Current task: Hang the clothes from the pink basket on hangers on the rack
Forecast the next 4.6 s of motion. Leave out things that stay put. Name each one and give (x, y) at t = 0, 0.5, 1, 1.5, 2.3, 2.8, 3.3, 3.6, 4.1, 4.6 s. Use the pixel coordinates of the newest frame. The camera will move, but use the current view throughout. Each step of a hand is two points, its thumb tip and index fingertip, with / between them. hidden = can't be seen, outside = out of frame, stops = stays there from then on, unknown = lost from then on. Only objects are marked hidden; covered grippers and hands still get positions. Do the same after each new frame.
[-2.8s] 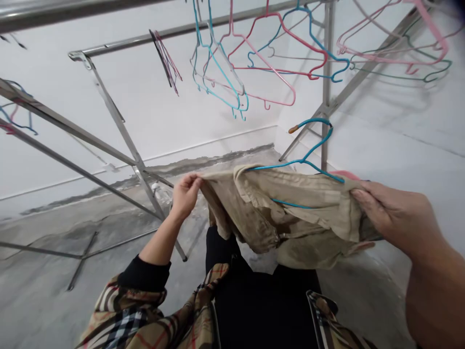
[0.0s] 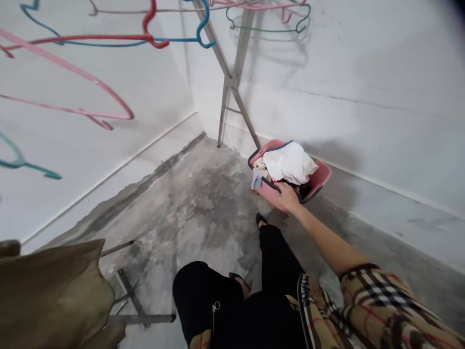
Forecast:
white top with blue trim: (291, 162) (291, 160) (297, 185) (327, 304) outside hidden hidden hidden hidden hidden
right hand: (275, 192)/(272, 186) (272, 167)/(274, 166) unknown

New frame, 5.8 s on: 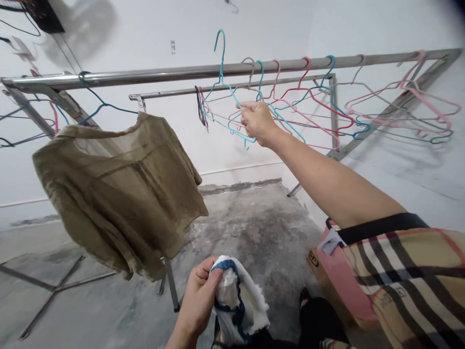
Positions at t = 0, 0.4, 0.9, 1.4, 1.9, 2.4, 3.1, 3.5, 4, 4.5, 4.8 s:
white top with blue trim: (239, 299) (239, 298) (239, 298) (237, 284) (269, 291) (273, 290) (293, 262) (288, 281) (280, 275) (272, 265) (297, 280)
light blue hanger: (225, 107) (211, 105) (204, 114) (272, 166) (314, 224) (298, 238) (314, 233) (337, 264) (351, 317) (318, 290) (325, 282)
left hand: (225, 262)/(231, 270) (226, 264)/(231, 272) (223, 264)/(230, 271) (226, 256)/(229, 255) (279, 280)/(281, 279) (265, 266)/(266, 263) (250, 234)/(254, 226) (275, 244)/(272, 246) (271, 245)/(267, 247) (295, 274)/(294, 274) (299, 268)/(298, 252)
right hand: (236, 104)/(237, 110) (230, 108)/(227, 116) (224, 119)/(222, 127) (296, 217)/(294, 200) (330, 246)/(317, 237) (305, 249)/(306, 264) (325, 243)/(316, 245) (346, 274)/(344, 281) (369, 318)/outside (323, 292)/(332, 318) (332, 280)/(332, 300)

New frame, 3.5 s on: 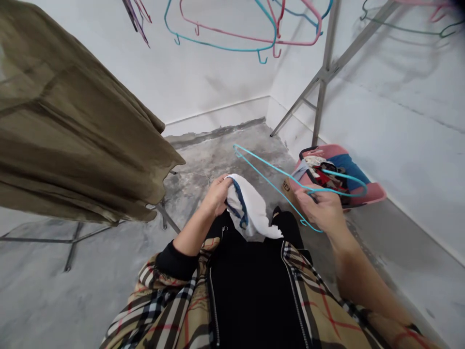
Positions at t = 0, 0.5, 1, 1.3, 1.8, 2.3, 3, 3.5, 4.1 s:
white top with blue trim: (248, 207) (243, 205) (235, 200) (251, 209) (245, 202) (241, 212) (247, 207) (261, 207) (219, 178)
light blue hanger: (291, 186) (294, 223) (274, 209) (279, 203) (294, 180) (271, 187) (250, 182) (260, 178) (186, 157)
left hand: (238, 179)/(236, 182) (237, 181)/(233, 184) (258, 200)/(257, 200) (257, 196)/(258, 183) (244, 185)/(245, 180) (220, 190)/(224, 184) (212, 190)/(214, 188) (211, 188)/(214, 189) (248, 198)/(245, 187)
right hand: (297, 193)/(295, 199) (308, 219)/(311, 237) (278, 209)/(283, 224) (286, 199)/(285, 213) (284, 203)/(284, 204) (291, 200)/(287, 199) (316, 197)/(312, 178) (318, 190)/(307, 188) (237, 198)/(238, 169)

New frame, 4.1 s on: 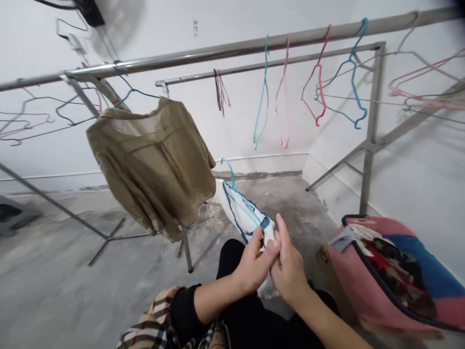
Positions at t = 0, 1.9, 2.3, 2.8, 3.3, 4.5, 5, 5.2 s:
white top with blue trim: (248, 218) (191, 157) stops
pale grey hanger: hidden (241, 215) (241, 215) (246, 217) (252, 219) (391, 260) (416, 269) (432, 274)
left hand: (282, 245)/(279, 234) (244, 238)/(241, 236) (241, 239)/(237, 237) unknown
right hand: (270, 242)/(276, 214) (317, 280)/(319, 279) (300, 268)/(300, 272) unknown

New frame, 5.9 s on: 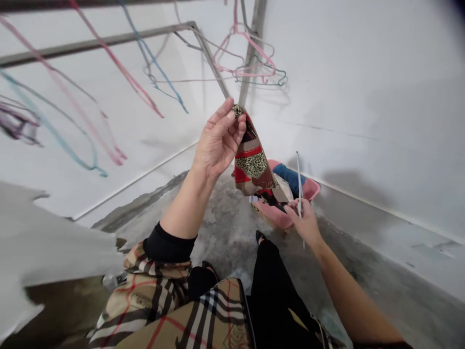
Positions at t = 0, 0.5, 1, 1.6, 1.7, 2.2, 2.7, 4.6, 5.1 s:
pale grey hanger: (299, 194) (263, 209) (296, 150) (211, 211) (206, 209) (218, 171) hidden (217, 248) (216, 262)
red patterned garment: (252, 160) (190, 229) (196, 248) (192, 267) (202, 266) (228, 219) (262, 205) (229, 269) (232, 274)
right hand: (285, 206)/(291, 205) (241, 215)/(253, 213) (258, 181)/(287, 178) (147, 302)/(185, 258) (147, 286)/(181, 258) (173, 231)/(200, 226) (253, 180)/(256, 185) (225, 272)/(240, 264) (227, 270)/(231, 274)

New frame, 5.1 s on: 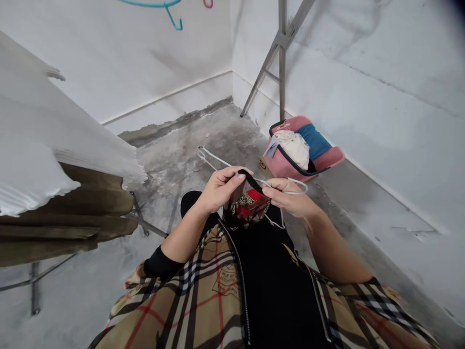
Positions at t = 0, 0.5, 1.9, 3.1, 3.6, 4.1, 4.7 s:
pale grey hanger: (251, 181) (252, 176) (277, 160) (305, 131) (250, 161) (288, 192) (273, 179)
red patterned garment: (247, 202) (250, 204) (241, 184) (267, 183) (254, 199) (221, 197) (232, 186)
left hand: (246, 175)/(252, 174) (256, 183)/(255, 177) (232, 160)/(234, 158) (220, 186)/(222, 175) (268, 177)/(267, 172) (232, 165)/(226, 173) (227, 160)/(232, 154)
right hand: (260, 190)/(258, 196) (254, 193)/(259, 194) (280, 162)/(288, 167) (307, 149)/(297, 143) (259, 170)/(258, 168) (313, 190)/(308, 195) (285, 174)/(277, 179)

